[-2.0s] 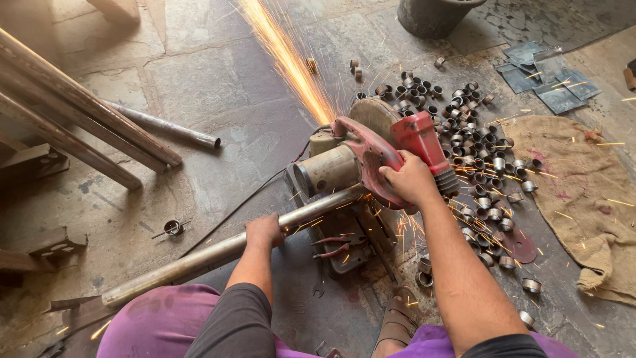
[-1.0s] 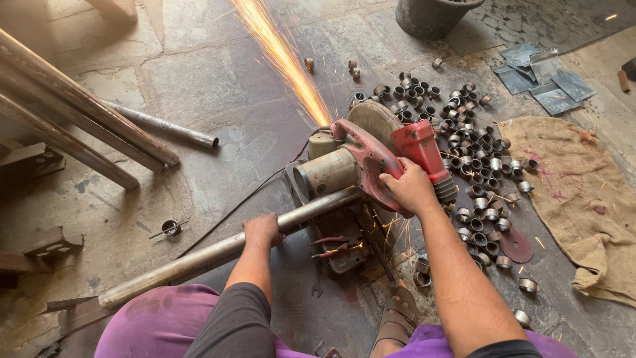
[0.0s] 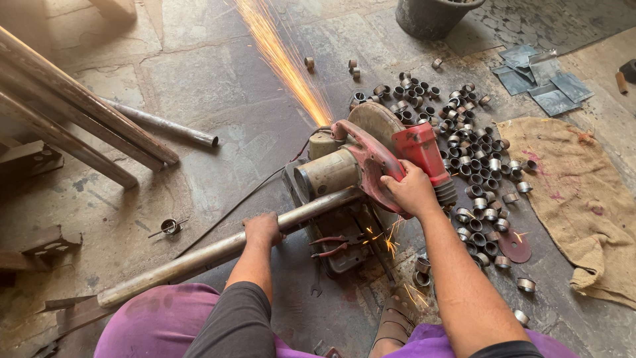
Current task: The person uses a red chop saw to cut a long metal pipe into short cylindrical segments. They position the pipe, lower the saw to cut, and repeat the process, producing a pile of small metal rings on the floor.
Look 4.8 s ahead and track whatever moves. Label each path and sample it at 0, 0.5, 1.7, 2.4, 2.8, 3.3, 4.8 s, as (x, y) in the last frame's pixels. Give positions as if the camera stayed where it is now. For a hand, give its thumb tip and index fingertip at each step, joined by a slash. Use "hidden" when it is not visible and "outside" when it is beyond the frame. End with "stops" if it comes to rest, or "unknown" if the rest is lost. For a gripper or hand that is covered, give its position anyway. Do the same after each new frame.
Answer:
long steel pipe: (232, 245) (232, 244) (236, 245) (240, 245) (248, 243) stops
red chop saw: (376, 166) (376, 166) (370, 133) (369, 135) (368, 139) (369, 144) (370, 150)
left hand: (283, 238)/(274, 221) (283, 238)/(274, 222) (255, 240)/(258, 226) (266, 243)/(262, 227) (275, 242)/(270, 228) stops
right hand: (383, 179)/(392, 166) (384, 180)/(393, 167) (367, 122)/(376, 120) (366, 126)/(376, 124) (367, 131)/(376, 127) (370, 136)/(375, 136) (371, 146)/(379, 143)

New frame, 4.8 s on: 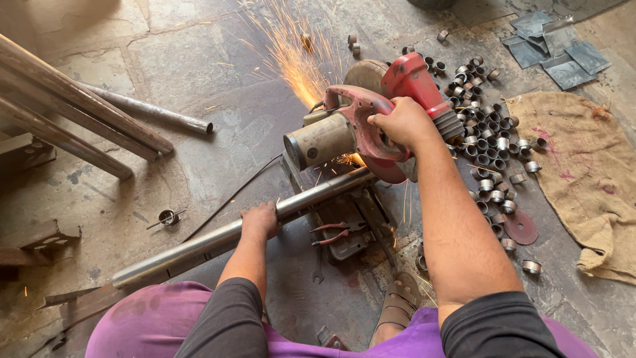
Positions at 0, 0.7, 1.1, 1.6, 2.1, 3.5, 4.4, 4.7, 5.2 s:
long steel pipe: (247, 227) (247, 227) (246, 227) (247, 227) (247, 226) (245, 225) (245, 226) (240, 225) (232, 217)
red chop saw: (370, 126) (371, 128) (372, 130) (372, 132) (372, 135) (374, 144) (374, 147) (365, 116) (358, 95)
left hand: (278, 225)/(271, 210) (279, 224)/(272, 209) (279, 224)/(272, 209) (278, 224)/(273, 208) (278, 222)/(273, 207) (277, 220)/(274, 207) (275, 218)/(274, 205) (268, 215)/(272, 203) (256, 215)/(261, 193)
right hand: (371, 122)/(379, 120) (372, 123)/(381, 122) (374, 127)/(384, 124) (373, 129)/(384, 126) (375, 132)/(385, 130) (379, 150)/(394, 138) (381, 153)/(390, 142) (366, 106)/(372, 104) (353, 76)/(368, 71)

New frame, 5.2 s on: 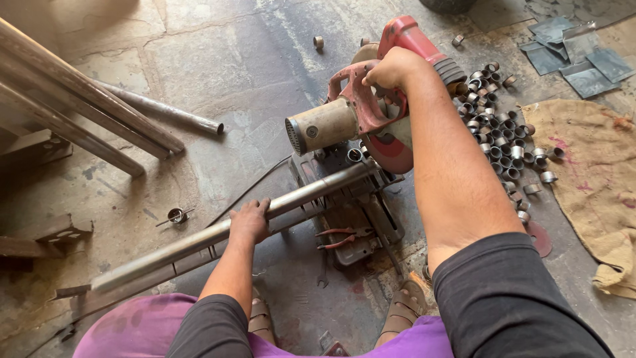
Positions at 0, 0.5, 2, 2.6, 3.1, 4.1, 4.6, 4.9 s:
long steel pipe: (237, 225) (199, 219) (228, 222) (245, 233) stops
red chop saw: (372, 102) (371, 103) (368, 108) (369, 112) (372, 127) (378, 156) stops
left hand: (262, 224)/(267, 200) (229, 217)/(244, 191) (245, 221)/(260, 196) (279, 232)/(278, 206) (281, 233)/(280, 208) stops
right hand: (367, 83)/(382, 78) (368, 85)/(382, 83) (365, 89)/(381, 86) (365, 93)/(379, 89) (374, 119)/(383, 122) (384, 163)/(395, 155) (386, 167)/(397, 159) (387, 169)/(398, 160)

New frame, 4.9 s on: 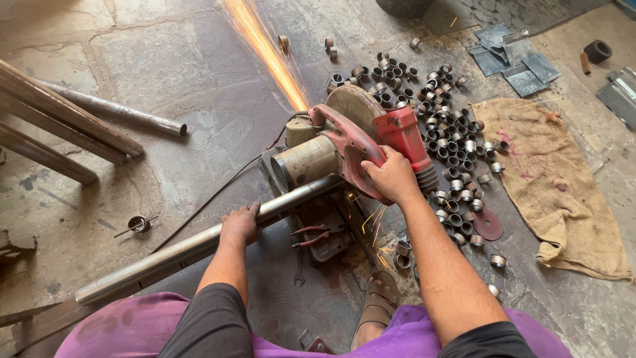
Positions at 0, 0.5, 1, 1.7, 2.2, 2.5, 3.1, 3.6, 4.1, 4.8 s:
long steel pipe: (216, 235) (215, 234) (214, 233) (214, 232) (221, 238) (219, 239) (217, 240) (233, 227) (227, 235) (224, 232)
red chop saw: (355, 153) (355, 154) (356, 155) (355, 146) (352, 118) (355, 119) (344, 107) (337, 107) (336, 110) (341, 117)
left hand: (258, 228)/(257, 204) (257, 226)/(258, 203) (257, 226)/(258, 203) (255, 223)/(259, 202) (245, 232)/(252, 211) (245, 234)/(250, 210) (247, 226)/(254, 201) (257, 227)/(270, 206) stops
right hand: (363, 164)/(373, 153) (364, 165)/(373, 153) (365, 165)/(373, 153) (368, 159)/(377, 149) (351, 104)/(359, 103) (354, 105)/(362, 104) (340, 86)/(353, 80) (334, 85)/(347, 89) (335, 89)/(347, 91) (349, 103)/(353, 104)

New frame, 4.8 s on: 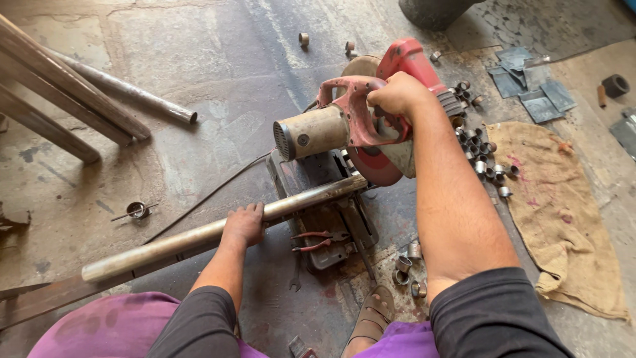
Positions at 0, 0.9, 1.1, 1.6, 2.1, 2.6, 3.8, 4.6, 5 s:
long steel pipe: (227, 228) (238, 233) (244, 223) (238, 216) (238, 206) (238, 206) (241, 224) (233, 225) (230, 226)
red chop saw: (363, 116) (365, 127) (372, 120) (364, 118) (337, 83) (330, 77) (361, 122) (359, 131) (361, 138)
left hand: (265, 225)/(259, 205) (268, 219)/(267, 197) (255, 220)/(249, 202) (267, 221)/(265, 202) (329, 260)/(335, 226) (294, 300)/(303, 263) (254, 234)/(249, 217) (255, 233)/(248, 214) (247, 228)/(248, 213)
right hand: (372, 102)/(376, 105) (375, 113)/(381, 114) (384, 108)/(384, 109) (378, 106)/(386, 71) (345, 79)/(352, 44) (341, 75)/(349, 41) (363, 106)/(378, 102) (367, 128)/(370, 119) (368, 139)/(369, 128)

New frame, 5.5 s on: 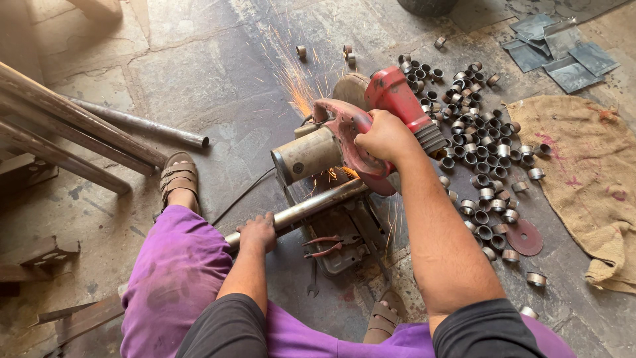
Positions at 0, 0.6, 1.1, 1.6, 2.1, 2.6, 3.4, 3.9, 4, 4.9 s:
red chop saw: (357, 141) (356, 142) (353, 140) (353, 142) (354, 142) (357, 145) (358, 150) stops
right hand: (361, 141)/(365, 125) (360, 142)/(364, 124) (359, 142)/(363, 127) (359, 144)/(363, 129) (360, 146)/(364, 128) (364, 149)/(367, 128) (364, 156)/(370, 134) (366, 160)/(371, 138) (365, 160)/(370, 140) (365, 167)/(372, 146)

